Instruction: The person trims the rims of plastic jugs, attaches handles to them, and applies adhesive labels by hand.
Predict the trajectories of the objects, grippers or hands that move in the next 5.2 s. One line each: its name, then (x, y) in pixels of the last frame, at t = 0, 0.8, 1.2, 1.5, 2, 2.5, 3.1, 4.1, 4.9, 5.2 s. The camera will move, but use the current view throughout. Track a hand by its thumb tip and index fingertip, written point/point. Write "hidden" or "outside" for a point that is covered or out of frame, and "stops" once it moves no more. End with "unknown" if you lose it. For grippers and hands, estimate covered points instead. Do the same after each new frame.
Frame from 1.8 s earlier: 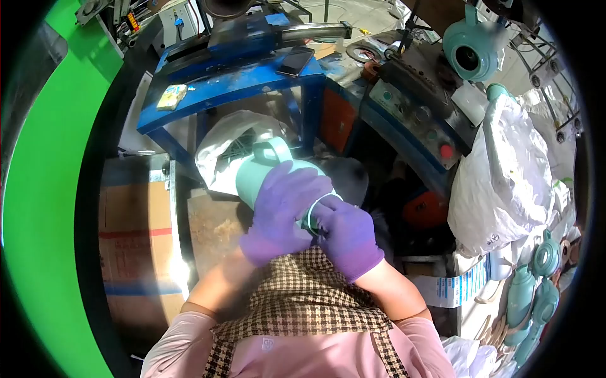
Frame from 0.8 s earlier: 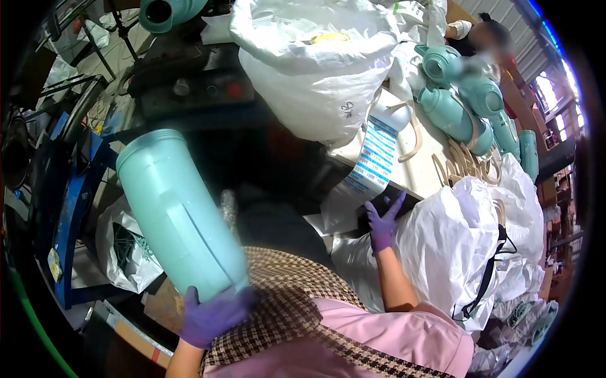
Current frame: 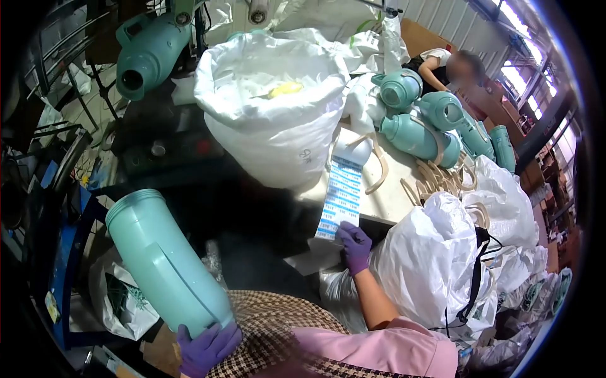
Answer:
mint green plastic jug: (169, 265) (165, 267) (162, 268) (161, 267) (148, 280) (39, 309) (8, 192) (10, 204) stops
mint green plastic jug: (151, 55) (151, 55) (151, 55) (151, 55) (151, 55) (151, 55) (151, 55) (110, 118) (180, 280) (164, 293)
beige curved jug handle: hidden hidden hidden hidden hidden hidden hidden hidden (243, 79) (76, 214)
small blue and white label: hidden (159, 233) (154, 230) (154, 230) (126, 240) hidden hidden hidden hidden hidden
left hand: (197, 331)/(226, 323) (198, 320)/(236, 317) (224, 325)/(241, 317) (217, 324)/(245, 318) (200, 355)/(161, 327) unknown
right hand: (340, 234)/(342, 227) (162, 233)/(160, 202) (158, 230)/(156, 200) (155, 231)/(156, 199) (150, 214)/(149, 192) (145, 263)/(136, 239) (198, 290)/(194, 287) (321, 225)/(320, 215) (328, 153)/(318, 166) (140, 189)/(124, 186)

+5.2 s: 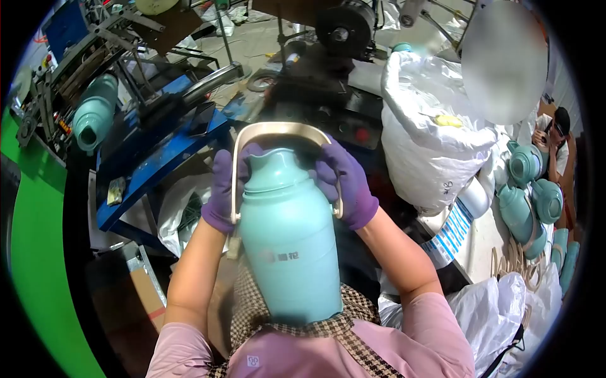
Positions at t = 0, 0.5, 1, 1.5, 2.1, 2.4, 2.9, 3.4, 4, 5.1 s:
mint green plastic jug: (96, 112) (96, 112) (96, 112) (96, 112) (96, 112) (96, 112) (118, 85) (332, 67) (361, 40) (344, 31)
mint green plastic jug: (290, 241) (299, 243) (294, 240) (472, 196) (523, 120) (515, 120) (502, 120) stops
beige curved jug handle: (282, 129) (269, 112) (273, 112) (489, 231) (536, 114) (530, 117) (520, 122) (510, 127) stops
left hand: (219, 148)/(265, 145) (251, 188)/(265, 179) (258, 180)/(252, 154) (263, 242)/(267, 243) (310, 252)/(310, 247) (194, 185)/(185, 154) (132, 126)/(129, 99) (270, 133)/(261, 109) (330, 60)/(322, 52) (270, 145)/(287, 143)
right hand: (325, 142)/(307, 130) (337, 167)/(322, 148) (333, 129)/(292, 136) (487, 256)/(488, 241) (511, 137)/(516, 132) (505, 150)/(506, 144) (365, 239)/(359, 236) (318, 269)/(311, 265) (320, 262)/(313, 257) (319, 258)/(314, 253)

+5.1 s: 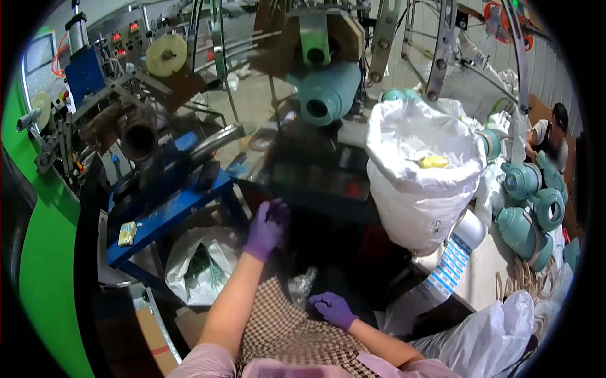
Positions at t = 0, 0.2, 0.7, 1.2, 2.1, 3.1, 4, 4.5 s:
mint green plastic jug: (329, 92) (329, 92) (329, 92) (329, 92) (329, 92) (275, 284) (291, 280) (302, 283)
beige curved jug handle: hidden hidden hidden hidden hidden hidden (529, 288) (535, 119)
left hand: (266, 203)/(282, 201) (273, 203)/(288, 202) (278, 202)/(291, 205) (274, 200)/(289, 197) (318, 175)/(297, 141) (274, 224)/(293, 204) (274, 206)/(288, 204) (272, 205)/(297, 202)
right hand: (316, 304)/(312, 300) (314, 307)/(309, 301) (313, 307)/(308, 302) (309, 307)/(305, 304) (308, 308)/(305, 305) (518, 278)/(522, 266) (525, 288)/(527, 292) (547, 199)/(562, 164)

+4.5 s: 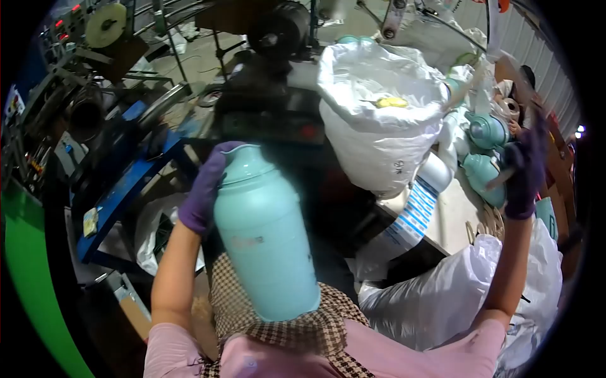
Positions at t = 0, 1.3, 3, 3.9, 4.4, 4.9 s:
mint green plastic jug: (265, 236) (251, 248) (516, 137) hidden hidden hidden
mint green plastic jug: hidden hidden hidden outside outside (145, 352)
beige curved jug handle: (507, 66) (228, 115) (530, 133) hidden hidden hidden
left hand: (218, 154)/(246, 148) (201, 229)/(209, 201) (286, 260)/(285, 258) outside (181, 367)/(173, 364) (138, 346)/(112, 344)
right hand: (522, 146)/(538, 115) (285, 178)/(287, 155) (501, 155)/(507, 157) (264, 245)/(253, 239) (270, 268)/(259, 259) (249, 282)/(234, 280)

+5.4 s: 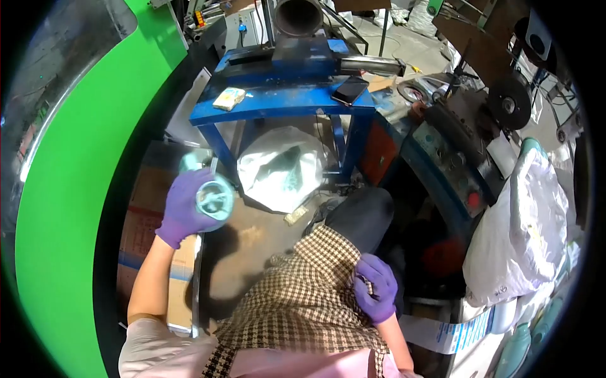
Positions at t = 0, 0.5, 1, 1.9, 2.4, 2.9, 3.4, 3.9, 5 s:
mint green plastic jug: (206, 192) (316, 210) (295, 162) (305, 210) (308, 217) (321, 215) (329, 204) (354, 219) (384, 231)
left hand: (222, 210)/(212, 178) (346, 243)/(351, 217) (297, 170)/(284, 141) (303, 231)/(291, 196) (312, 242)/(303, 197) (328, 244)/(329, 203) (337, 246)/(352, 218) (361, 251)/(371, 225) (328, 305)/(348, 304)
right hand: (358, 277)/(358, 266) (324, 268)/(332, 238) (400, 275)/(415, 252) (551, 191)/(555, 185) (361, 259)/(363, 247) (344, 260)/(345, 239) (334, 253)/(334, 244) (343, 265)/(343, 254) (439, 347)/(447, 348)

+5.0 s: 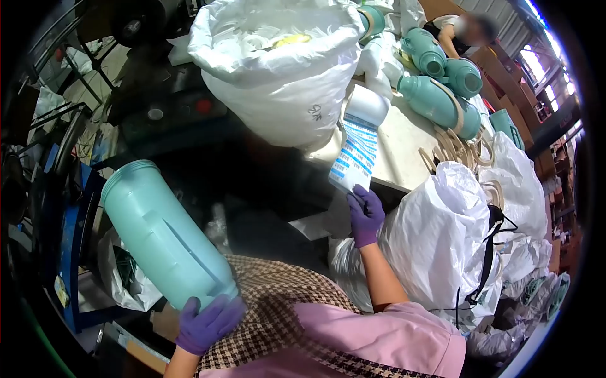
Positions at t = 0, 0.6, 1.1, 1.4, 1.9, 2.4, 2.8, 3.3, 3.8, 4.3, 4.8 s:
mint green plastic jug: (169, 238) (167, 235) (165, 237) (165, 238) (164, 238) (164, 238) (162, 237) (163, 236) (158, 238) (133, 261) hidden
small blue and white label: hidden hidden hidden hidden hidden hidden (341, 231) (139, 197) (140, 201) (115, 207) hidden
left hand: (226, 315)/(229, 300) (228, 310)/(239, 302) (227, 310)/(238, 299) (224, 308)/(236, 300) (225, 307)/(236, 299) (225, 308)/(236, 300) (223, 310)/(236, 302) (208, 296)/(238, 288) (218, 296)/(242, 289) (176, 330)/(136, 314) unknown
right hand: (350, 199)/(357, 190) (340, 221)/(343, 214) (333, 202)/(369, 178) (341, 201)/(343, 190) (339, 206)/(342, 195) (348, 209)/(344, 202) (347, 244)/(346, 237) (149, 193)/(139, 148) (141, 202)/(142, 154) (122, 187)/(131, 163) (202, 239)/(198, 230)

